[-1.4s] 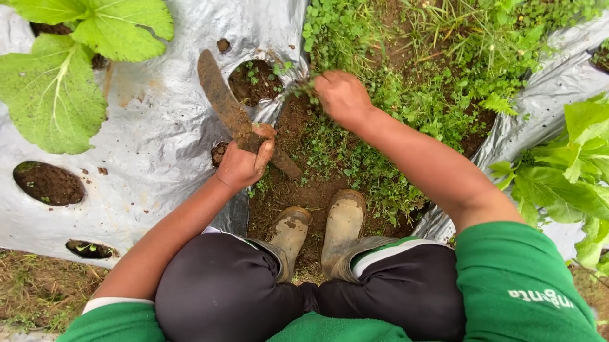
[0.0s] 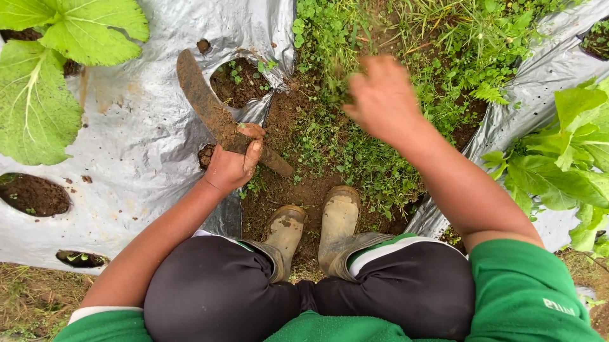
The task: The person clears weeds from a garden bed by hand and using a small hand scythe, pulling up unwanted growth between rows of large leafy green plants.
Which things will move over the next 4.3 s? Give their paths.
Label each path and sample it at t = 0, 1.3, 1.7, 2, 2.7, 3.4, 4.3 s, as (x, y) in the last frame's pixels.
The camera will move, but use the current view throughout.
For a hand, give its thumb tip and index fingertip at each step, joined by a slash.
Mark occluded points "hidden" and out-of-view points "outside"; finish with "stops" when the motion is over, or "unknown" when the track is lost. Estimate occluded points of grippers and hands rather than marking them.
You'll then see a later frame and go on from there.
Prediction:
hand sickle with wooden handle: (225, 131) (224, 131) (226, 132) (223, 133) (219, 131) (227, 130) (268, 21)
pile of pulled weeds: (376, 163) (376, 163) (376, 163) (376, 163) (398, 161) (373, 149) (373, 149)
left hand: (256, 142)/(262, 140) (261, 140)/(261, 135) (264, 141)/(263, 137) (262, 139)/(265, 136) (259, 139)/(261, 139) (263, 142)/(264, 143) (287, 31)/(292, 35)
right hand: (344, 110)/(357, 85) (346, 115)/(342, 112) (320, 123)/(325, 106) (349, 115)/(346, 114) (376, 141)/(382, 133) (347, 87)/(361, 60) (374, 75)/(367, 57)

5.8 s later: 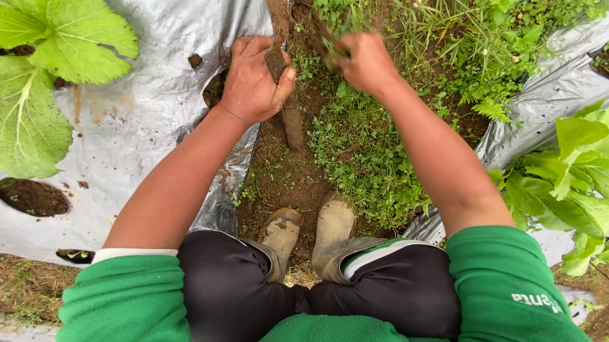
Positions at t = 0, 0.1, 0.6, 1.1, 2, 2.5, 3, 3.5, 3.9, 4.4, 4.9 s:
hand sickle with wooden handle: (277, 59) (278, 59) (281, 33) (275, 35) (280, 41) (283, 43) (285, 41) (284, 40) (284, 44) stops
pile of pulled weeds: (366, 157) (366, 157) (366, 157) (366, 157) (366, 157) (366, 157) (366, 157) (366, 157) (373, 165) (371, 167) (382, 176)
left hand: (291, 70)/(285, 67) (291, 68)/(285, 71) (294, 36)/(286, 50) (292, 45)/(291, 45) (297, 49)/(292, 49) (300, 50)/(294, 48) (303, 51)/(294, 56) (302, 50)/(294, 49) stops
right hand: (337, 60)/(337, 66) (352, 90)/(355, 93) unknown

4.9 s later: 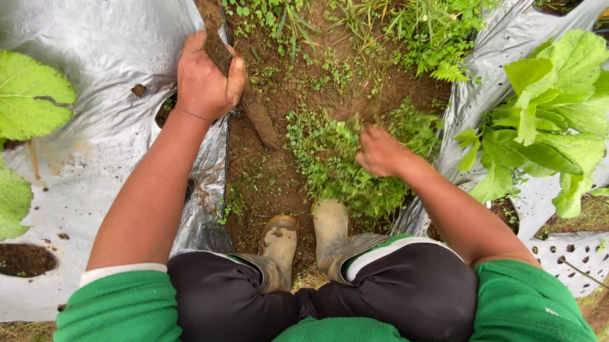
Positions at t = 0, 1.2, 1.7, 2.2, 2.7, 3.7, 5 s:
hand sickle with wooden handle: (219, 53) (298, 69) (415, 101) (430, 77) (406, 86) (413, 72) (395, 60)
left hand: (239, 55)/(234, 53) (302, 40)/(295, 67) (395, 138)/(384, 116) (374, 170)/(374, 155) (350, 115)/(352, 100) (320, 111)/(324, 110) (317, 133)/(316, 134)
right hand: (354, 152)/(360, 127) (319, 143)/(328, 103) (400, 141)/(409, 134) (415, 103)/(418, 101) (394, 122)/(402, 114) (403, 115)/(409, 103) (386, 103)/(391, 91)

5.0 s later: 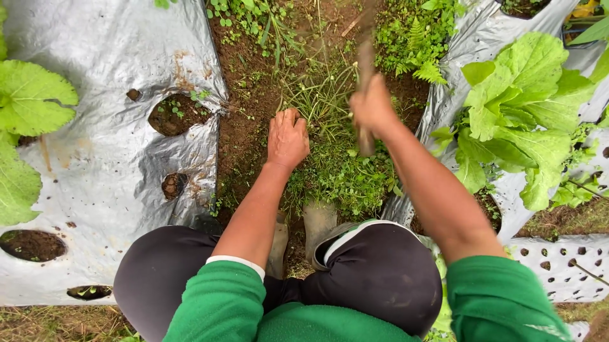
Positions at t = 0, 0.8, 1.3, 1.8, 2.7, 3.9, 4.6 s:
hand sickle with wooden handle: (366, 62) (369, 56) (377, 105) (380, 137) (360, 160) (347, 140) (360, 132)
left hand: (300, 131)/(299, 132) (297, 133)/(299, 134) (301, 137)/(302, 136) (305, 142)/(303, 140) (304, 146)/(303, 142) (300, 147)/(298, 141) (298, 138)/(296, 132)
right hand: (359, 102)/(365, 90) (362, 108)/(366, 93) (381, 152)/(388, 138) (370, 178)/(386, 164) (364, 190)/(371, 177) (353, 172)/(355, 156) (373, 176)/(379, 162)

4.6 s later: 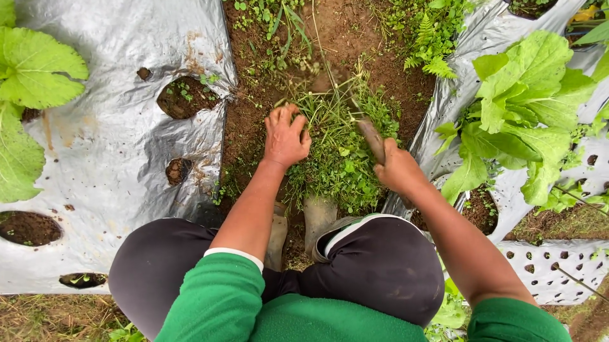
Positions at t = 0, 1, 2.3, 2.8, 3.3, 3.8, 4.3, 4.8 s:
hand sickle with wooden handle: (365, 127) (284, 75) (160, 46) (162, 48) (164, 49) (161, 45) outside outside
pile of pulled weeds: (335, 152) (335, 152) (335, 152) (346, 147) (345, 153) (351, 151) (352, 143) (352, 143)
left hand: (303, 132)/(301, 126) (304, 83)/(295, 80) (156, 19)/(157, 27) (157, 21)/(159, 23) (155, 22)/(155, 26) (154, 22)/(156, 20) outside outside
right hand: (377, 171)/(383, 158) (304, 144)/(320, 116) (331, 88)/(340, 66) (277, 140)/(286, 115) (338, 111)/(340, 111) (325, 116)/(327, 104) (348, 137)/(352, 109) (348, 144)/(353, 129)

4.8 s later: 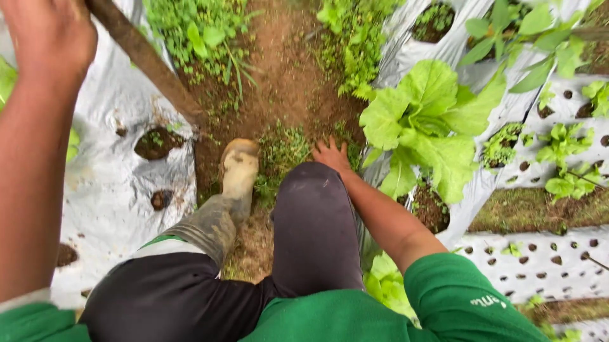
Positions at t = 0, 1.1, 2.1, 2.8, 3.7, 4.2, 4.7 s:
hand sickle with wooden handle: (107, 14) (413, 83) (411, 94) (403, 95) (399, 93) stops
small fern-like weed: (363, 90) (363, 90) (322, 81) hidden hidden hidden hidden
left hand: outside/(53, 9) (340, 116)/(350, 117) (315, 78)/(313, 83) (382, 47)/(372, 46) (333, 65)/(335, 67) (330, 88)/(323, 84) (311, 85)/(310, 87)
right hand: (308, 162)/(314, 148) (383, 99)/(391, 87) (383, 104)/(391, 99) (379, 106)/(384, 97) (373, 105)/(377, 99) stops

